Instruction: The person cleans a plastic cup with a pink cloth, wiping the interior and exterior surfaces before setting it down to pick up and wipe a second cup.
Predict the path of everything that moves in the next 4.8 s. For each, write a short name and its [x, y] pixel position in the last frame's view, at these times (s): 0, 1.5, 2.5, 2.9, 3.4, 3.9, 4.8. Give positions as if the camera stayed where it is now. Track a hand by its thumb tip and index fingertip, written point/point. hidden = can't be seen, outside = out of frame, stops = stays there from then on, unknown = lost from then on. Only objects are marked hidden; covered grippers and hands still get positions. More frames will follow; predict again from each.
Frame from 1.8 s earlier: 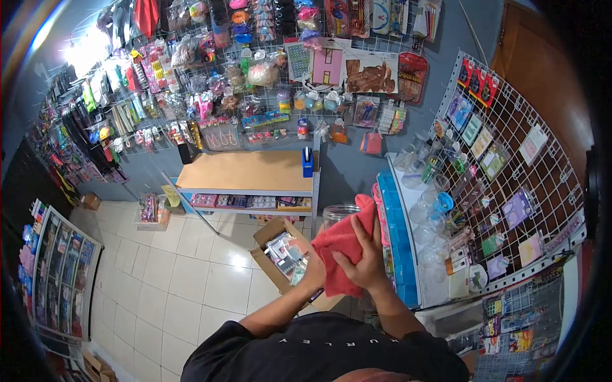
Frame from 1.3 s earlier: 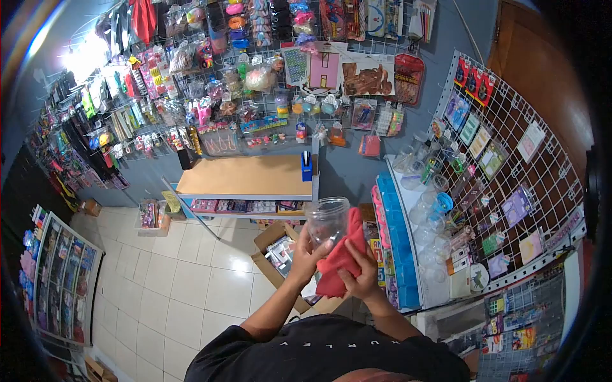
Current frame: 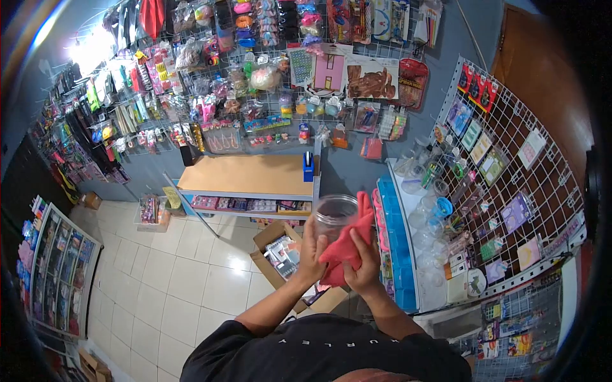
clear plastic cup: [335, 223] [322, 242] [329, 230] [324, 226] [320, 244] [327, 240] [338, 233]
pink cloth: [349, 243] [376, 246] [343, 238] [338, 245] [349, 254] [356, 246] [350, 253]
left hand: [325, 235]/[317, 212] [299, 227]/[315, 220] [327, 236]/[322, 217] [310, 226]/[311, 214] [292, 223]/[323, 224] [307, 225]/[318, 220] [334, 239]/[324, 214]
right hand: [342, 258]/[355, 229] [384, 250]/[386, 233] [327, 265]/[333, 231] [325, 262]/[346, 222] [344, 253]/[351, 236] [340, 274]/[362, 226] [333, 261]/[367, 219]

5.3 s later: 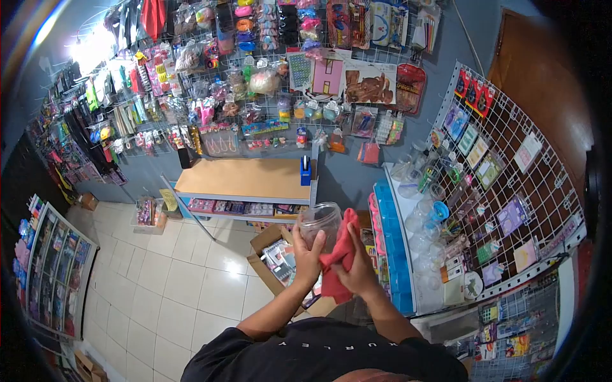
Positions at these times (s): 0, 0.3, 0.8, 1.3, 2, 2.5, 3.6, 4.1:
clear plastic cup: [320, 229] [339, 231] [311, 233] [330, 234] [333, 235] [322, 233] [291, 235] [332, 235]
pink cloth: [339, 256] [354, 252] [367, 248] [343, 249] [344, 248] [348, 249] [376, 240] [350, 245]
left hand: [321, 233]/[305, 216] [312, 227]/[316, 215] [289, 222]/[303, 217] [327, 241]/[321, 223] [337, 247]/[325, 221] [310, 240]/[309, 222] [270, 225]/[287, 223] [319, 238]/[320, 223]
right hand: [333, 261]/[354, 225] [344, 257]/[367, 218] [378, 245]/[375, 231] [333, 259]/[359, 216] [331, 257]/[366, 216] [353, 246]/[348, 232] [394, 241]/[388, 226] [344, 248]/[358, 221]

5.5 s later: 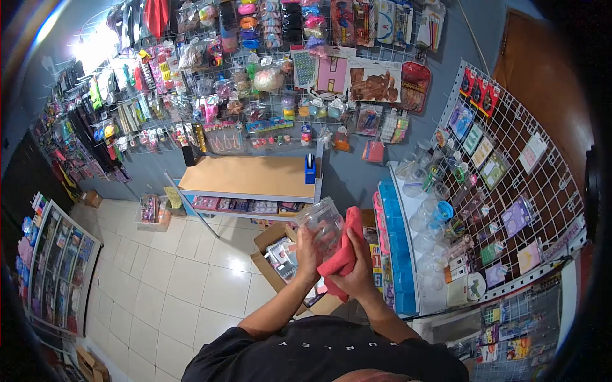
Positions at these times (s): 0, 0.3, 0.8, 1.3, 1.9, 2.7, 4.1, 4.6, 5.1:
clear plastic cup: [322, 227] [338, 224] [299, 228] [337, 234] [327, 228] [326, 234] [334, 231] [332, 230] [328, 233]
pink cloth: [342, 255] [357, 248] [361, 254] [353, 243] [346, 252] [351, 243] [350, 244] [357, 251] [351, 244]
left hand: [300, 227]/[307, 218] [297, 223]/[317, 210] [280, 219]/[288, 213] [327, 233]/[331, 218] [302, 223]/[311, 211] [299, 222]/[309, 207] [325, 240]/[327, 221] [312, 229]/[325, 221] [315, 234]/[327, 226]
right hand: [328, 268]/[351, 230] [349, 254]/[362, 225] [369, 251]/[368, 237] [337, 256]/[370, 217] [336, 261]/[353, 230] [354, 237]/[350, 228] [339, 253]/[364, 212] [347, 256]/[358, 230] [341, 250]/[354, 218]

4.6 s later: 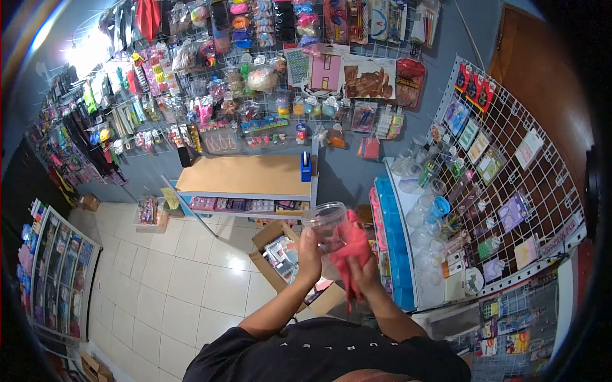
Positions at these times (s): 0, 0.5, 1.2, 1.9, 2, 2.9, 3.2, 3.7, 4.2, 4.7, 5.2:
clear plastic cup: [328, 230] [324, 233] [318, 234] [323, 237] [329, 240] [328, 253] [329, 257] [301, 240] [316, 235] [320, 254] [316, 242]
pink cloth: [353, 250] [347, 243] [341, 263] [336, 261] [343, 256] [340, 258] [355, 250] [333, 268] [334, 262] [342, 267] [329, 258]
left hand: [308, 230]/[321, 221] [312, 234]/[324, 226] [292, 235]/[311, 212] [320, 240]/[318, 224] [327, 243]/[321, 221] [327, 249]/[333, 240] [317, 254]/[320, 234] [271, 233]/[286, 218] [294, 239]/[303, 226] [301, 241]/[316, 229] [315, 238]/[313, 231]
right hand: [343, 255]/[353, 230] [338, 250]/[349, 217] [349, 256]/[344, 241] [327, 272]/[347, 232] [332, 265]/[357, 220] [332, 273]/[340, 232] [349, 252]/[349, 233] [334, 262]/[330, 255] [324, 266]/[345, 224] [339, 263]/[339, 250] [317, 289]/[322, 250]

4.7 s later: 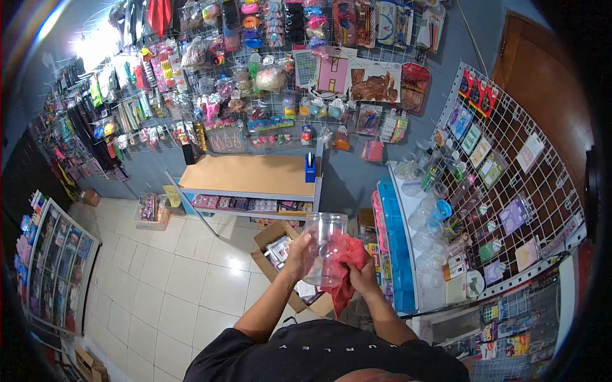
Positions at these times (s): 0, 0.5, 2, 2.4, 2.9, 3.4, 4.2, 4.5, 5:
clear plastic cup: [325, 250] [321, 239] [319, 231] [317, 236] [322, 246] [330, 257] [316, 274] [309, 270] [288, 266]
pink cloth: [347, 265] [335, 253] [339, 274] [339, 273] [348, 242] [341, 270] [342, 272] [326, 280] [339, 253]
left hand: [307, 236]/[322, 226] [320, 235]/[318, 229] [334, 249]/[299, 213] [322, 255]/[300, 221] [328, 263]/[314, 227] [331, 275]/[333, 238] [320, 273]/[332, 253] [312, 284]/[316, 251] [293, 280]/[286, 249]
right hand: [344, 260]/[344, 247] [322, 285]/[329, 245] [364, 246]/[342, 241] [360, 246]/[338, 242] [340, 260]/[342, 235] [333, 287]/[341, 254] [344, 279]/[343, 261] [325, 264]/[326, 263] [368, 242]/[352, 236]

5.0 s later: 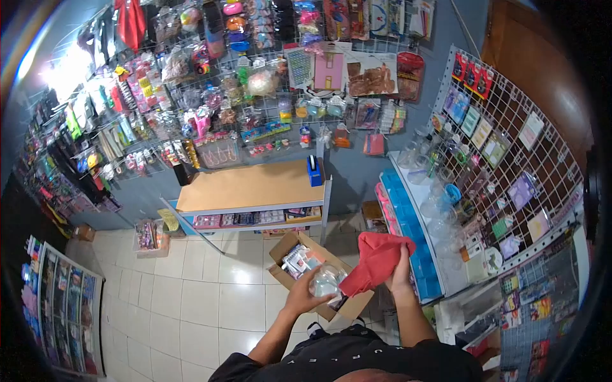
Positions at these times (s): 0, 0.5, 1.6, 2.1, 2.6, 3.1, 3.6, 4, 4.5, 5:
clear plastic cup: [326, 284] [343, 286] [418, 183] [425, 170] [428, 177] [427, 179] stops
pink cloth: [376, 260] [357, 288] [447, 268] [466, 263] [471, 260] [468, 260] [459, 262] [441, 262] [398, 270] [392, 277]
left hand: [334, 296]/[320, 266] [350, 295]/[343, 265] [425, 194]/[412, 178] [432, 180]/[420, 167] [433, 187]/[425, 172] [430, 189]/[421, 172] [419, 198]/[411, 180] [393, 257]/[382, 243] [371, 270]/[372, 263] [389, 282]/[391, 270]
right hand: [403, 244]/[385, 239] [358, 294]/[363, 272] [447, 269]/[444, 260] [464, 263]/[463, 258] [468, 264]/[466, 257] [466, 263]/[464, 256] [459, 266]/[456, 260] [440, 266]/[438, 256] [397, 275]/[396, 259] [392, 282]/[397, 265]

